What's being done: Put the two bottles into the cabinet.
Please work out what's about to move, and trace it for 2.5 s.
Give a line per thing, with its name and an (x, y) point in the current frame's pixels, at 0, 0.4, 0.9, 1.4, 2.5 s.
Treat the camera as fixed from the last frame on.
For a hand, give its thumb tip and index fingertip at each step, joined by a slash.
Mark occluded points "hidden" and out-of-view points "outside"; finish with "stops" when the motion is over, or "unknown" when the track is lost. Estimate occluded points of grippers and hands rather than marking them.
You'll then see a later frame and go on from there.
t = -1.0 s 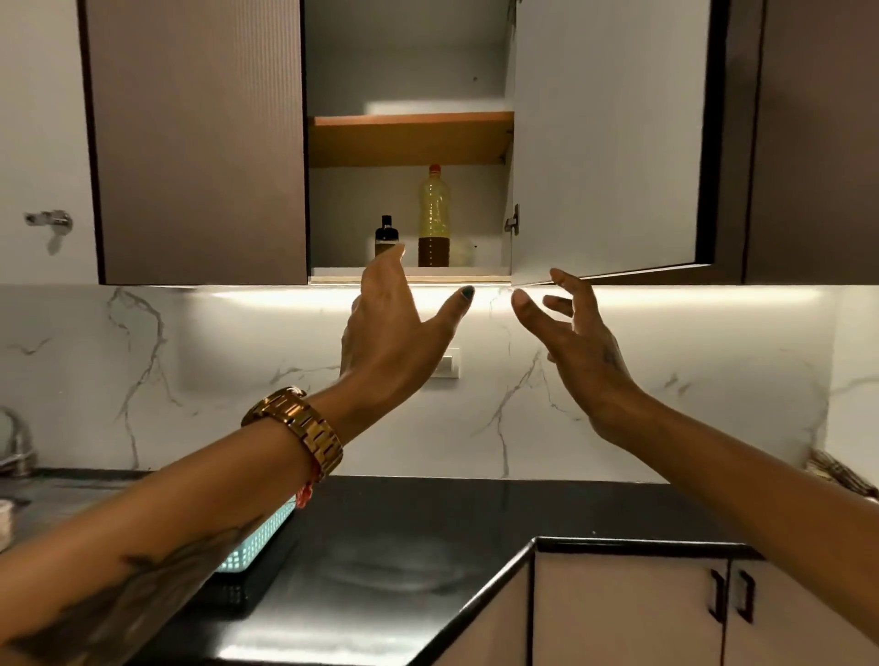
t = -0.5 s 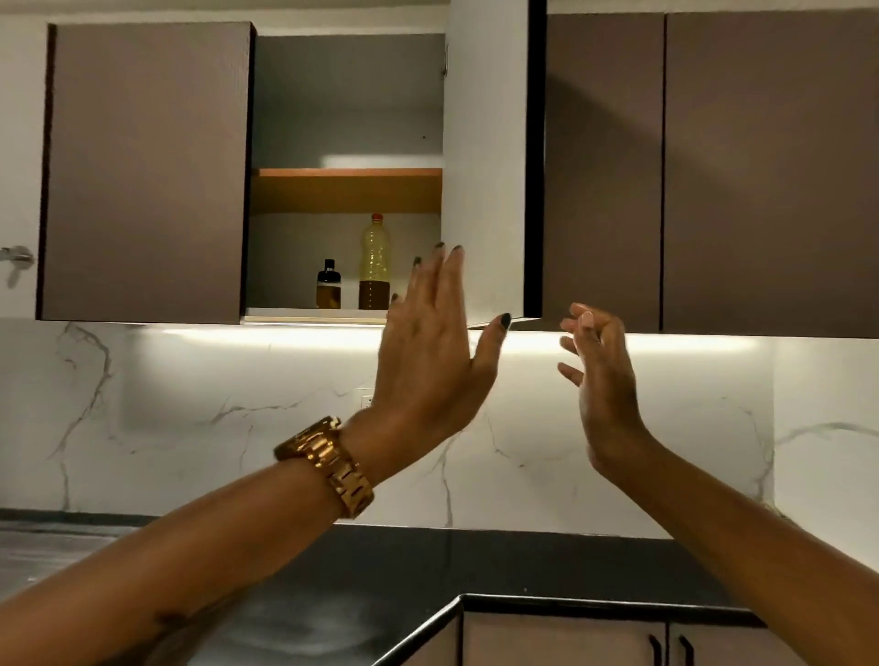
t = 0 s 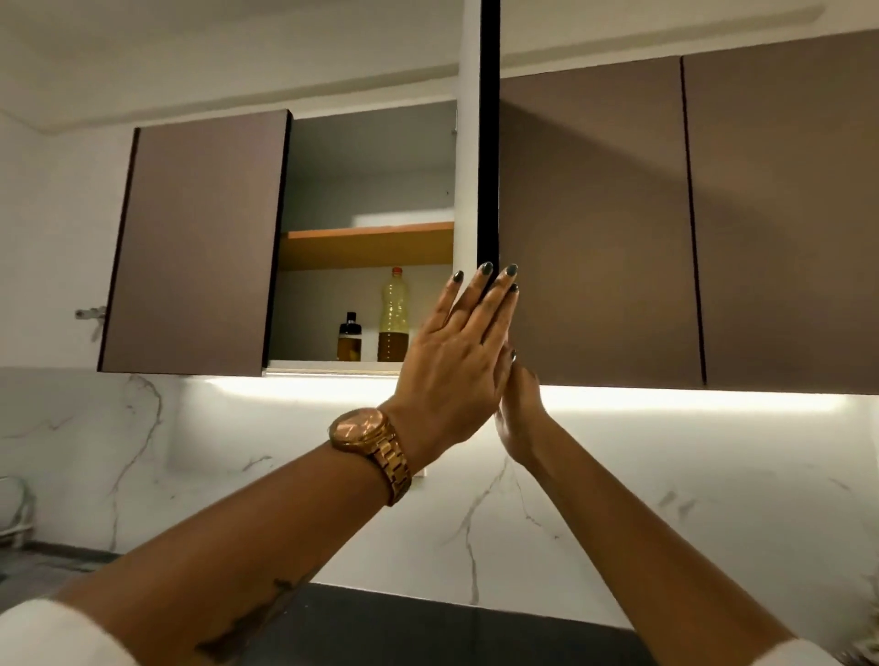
brown cabinet door with white inner face: (479, 172) (405, 202) (311, 231) (313, 272) (314, 270)
left hand: (508, 347)/(497, 299) (393, 344)/(390, 296) (227, 344)/(234, 302) (212, 357)/(213, 326) (265, 366)/(270, 344)
right hand: (498, 341)/(470, 334) (405, 336)/(406, 321) (270, 338)/(302, 321) (231, 357)/(266, 340) (280, 367)/(301, 354)

